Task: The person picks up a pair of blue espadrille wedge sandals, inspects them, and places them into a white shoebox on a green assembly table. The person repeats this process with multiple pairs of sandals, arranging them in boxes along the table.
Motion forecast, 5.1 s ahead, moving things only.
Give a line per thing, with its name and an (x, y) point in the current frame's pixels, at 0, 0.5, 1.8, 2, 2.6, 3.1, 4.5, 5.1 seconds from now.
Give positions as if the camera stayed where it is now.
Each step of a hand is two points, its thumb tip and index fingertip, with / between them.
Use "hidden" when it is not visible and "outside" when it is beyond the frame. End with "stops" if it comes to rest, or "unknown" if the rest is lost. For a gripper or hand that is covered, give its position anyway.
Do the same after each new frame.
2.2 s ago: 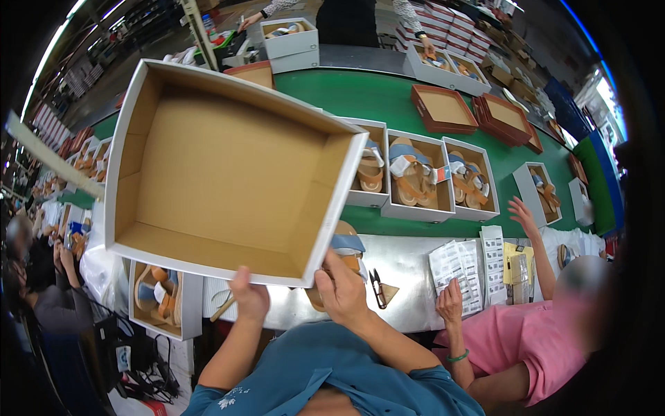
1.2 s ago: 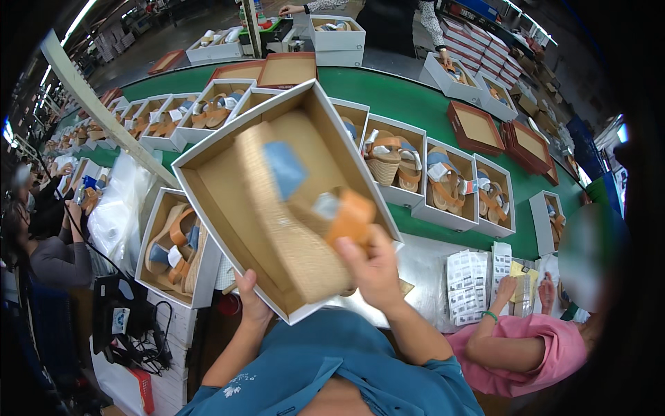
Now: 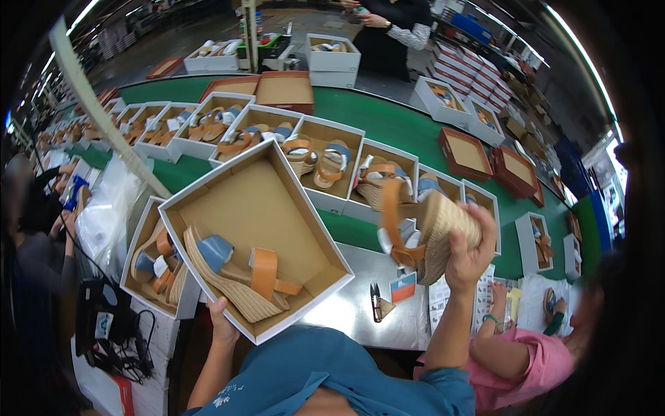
white shoebox: (255, 239) (294, 248) (402, 109) (412, 101) stops
blue wedge sandal with tag: (431, 231) (307, 247) (411, 96) stops
blue wedge sandal with tag: (472, 217) (472, 217) (472, 217) (472, 217) (472, 217) (472, 217) (472, 217) (451, 195)
blue wedge sandal: (485, 225) (485, 225) (485, 225) (485, 225) (485, 225) (485, 225) (485, 225) (468, 208)
left hand: (219, 299)/(227, 278) (235, 302)/(252, 282) (318, 287)/(312, 263) (315, 290)/(309, 266) (315, 235)/(313, 217) (294, 192)/(291, 184) (294, 214)/(293, 204) (272, 207)/(267, 194)
right hand: (443, 230)/(460, 206) (278, 203)/(287, 184) (408, 123)/(410, 130) (396, 110)/(394, 112) (456, 230)/(456, 235) (448, 226)/(452, 229) (461, 230)/(463, 230) (425, 208)/(428, 210)

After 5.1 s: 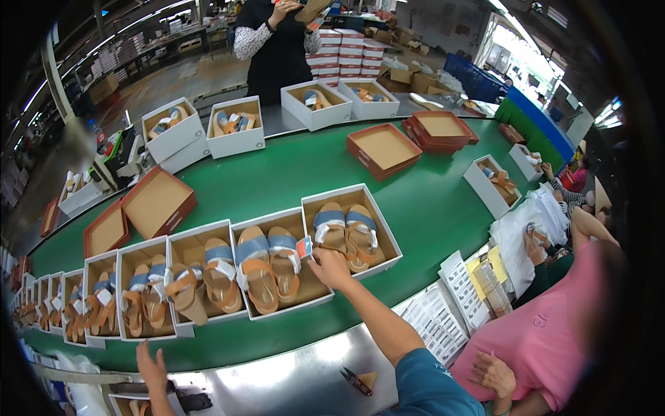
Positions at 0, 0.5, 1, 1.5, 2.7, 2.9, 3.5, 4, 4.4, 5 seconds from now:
blue wedge sandal with tag: (329, 231) (335, 242) (332, 221) (362, 270) (295, 400) stops
blue wedge sandal: (361, 236) (354, 228) (350, 207) (382, 235) (330, 385) (333, 383) (327, 379) (325, 373) (321, 377) (341, 403)
left hand: (158, 354)/(146, 344) (319, 399)/(316, 385) (303, 403)/(294, 389) (66, 400)/(61, 386) unknown
right hand: (310, 262)/(315, 259) (342, 233)/(356, 230) (345, 203)/(349, 204) (405, 250)/(396, 245) (349, 410)/(347, 379) (344, 406)/(344, 379) (329, 401)/(332, 380) (326, 394)/(328, 375) (323, 394)/(321, 378) (373, 397)/(315, 401)

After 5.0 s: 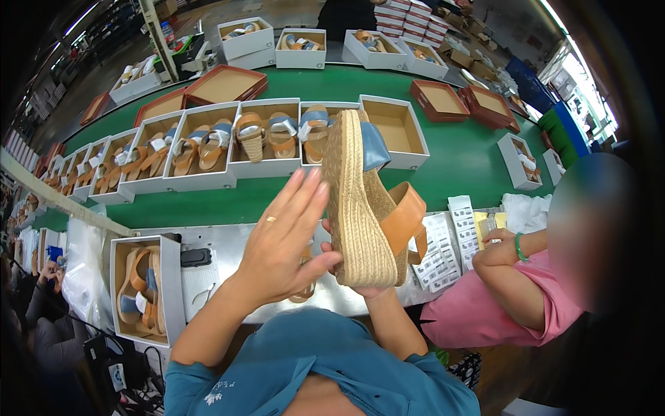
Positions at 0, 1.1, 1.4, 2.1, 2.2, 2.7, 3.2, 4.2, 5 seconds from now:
blue wedge sandal: (366, 203) (319, 226) (314, 234) (289, 240) (285, 242) (240, 247) (227, 264) (218, 269) (227, 227)
left hand: (336, 251)/(324, 189) (334, 293)/(280, 207) (332, 276)/(281, 194) (273, 236)/(259, 198) (272, 239)/(253, 198) (168, 218)/(206, 197) (170, 218)/(202, 202) (155, 254)/(176, 223) (219, 289)/(247, 248)
right hand: (388, 222)/(341, 209) (368, 242)/(312, 224) (361, 244)/(306, 231) (341, 248)/(288, 243) (338, 249)/(286, 244) (291, 296)/(293, 234) (290, 303)/(277, 252) (283, 256)/(292, 240) (270, 257)/(285, 218)

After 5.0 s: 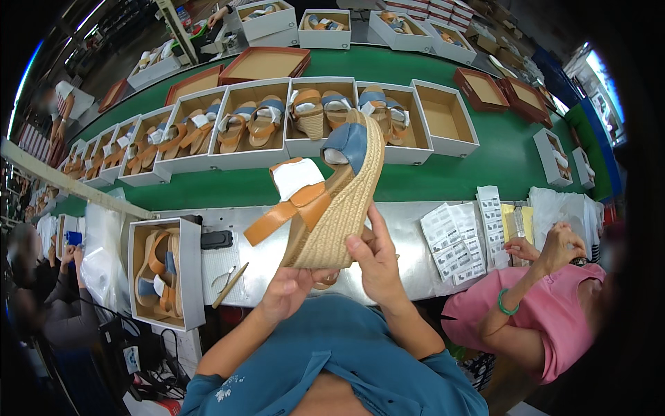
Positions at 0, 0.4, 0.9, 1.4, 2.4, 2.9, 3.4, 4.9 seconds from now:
blue wedge sandal with tag: (326, 281) hidden hidden hidden (304, 232) (274, 221) (262, 217) (264, 219)
blue wedge sandal: (330, 198) (317, 213) (304, 202) (312, 205) (308, 259) stops
thread snips: hidden (372, 258) (379, 238) (391, 224) (403, 241) hidden hidden (339, 233)
left hand: (293, 271)/(316, 227) (300, 264)/(326, 230) (276, 275)/(310, 226) (305, 280)/(310, 234) (294, 245)/(302, 241) (254, 234)/(288, 215) (229, 245)/(267, 229) (188, 232)/(209, 211)
right hand: (352, 236)/(362, 196) (377, 243)/(377, 224) (380, 249)/(383, 241) (383, 232)/(380, 222) (413, 246)/(399, 237) (324, 256)/(312, 233) (290, 331)/(274, 318) (312, 233)/(335, 208)

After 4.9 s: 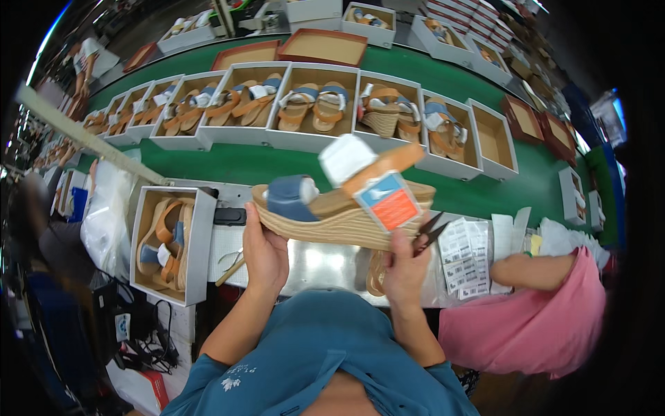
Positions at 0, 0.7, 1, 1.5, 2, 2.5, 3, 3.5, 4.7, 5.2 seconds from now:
blue wedge sandal with tag: (343, 208) (270, 232) (263, 236) (268, 240) (289, 235) (278, 221) (285, 208) (299, 245) hidden hidden
blue wedge sandal: (377, 272) (377, 272) (360, 248) (359, 251) (351, 240) (336, 206) (301, 206) (360, 219) (264, 235) (255, 249)
thread snips: (428, 233) (418, 257) (411, 264) (411, 264) (411, 264) hidden hidden hidden (406, 257) (315, 265)
left hand: (249, 209)/(272, 189) (258, 216)/(308, 238) (249, 217)/(300, 244) (249, 224)/(301, 247) (275, 230)/(315, 240) (260, 239)/(254, 200) (269, 231)/(253, 191) (291, 229)/(303, 229) (259, 216)/(318, 212) (279, 223)/(309, 227)
right hand: (391, 228)/(408, 208) (414, 268)/(430, 251) (382, 293)/(390, 265) (368, 296)/(375, 264) (387, 252)/(356, 244) (375, 273)/(395, 226) (380, 269)/(415, 234) (360, 264)/(420, 223) (397, 264)/(404, 260) (317, 279)/(334, 265)

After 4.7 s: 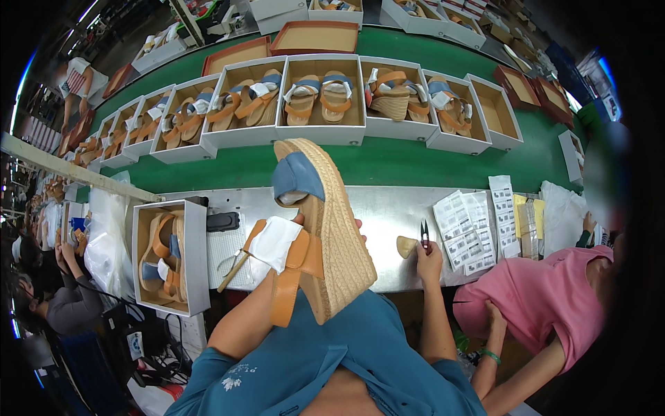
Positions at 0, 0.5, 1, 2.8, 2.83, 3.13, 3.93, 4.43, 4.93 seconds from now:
blue wedge sandal: (317, 231) (317, 245) (316, 249) (302, 262) (301, 262) (294, 260) (276, 254) (266, 247) (347, 235)
thread snips: (425, 236) (357, 255) (351, 263) (340, 274) (337, 275) (327, 271) (363, 235) (340, 245) hidden
left hand: (290, 214)/(346, 202) (303, 219)/(333, 219) (298, 223)/(325, 221) (256, 245)/(292, 237) (255, 247)/(291, 238) (258, 241)/(307, 235) (243, 241)/(313, 235) (252, 245)/(278, 224) (258, 233)/(277, 219)
right hand: (417, 244)/(422, 239) (358, 269)/(372, 252) (351, 274)/(371, 264) (328, 285)/(350, 277) (329, 286)/(351, 278) (324, 282)/(347, 273) (360, 238)/(368, 230) (286, 253)/(285, 227) (358, 230)/(312, 232)

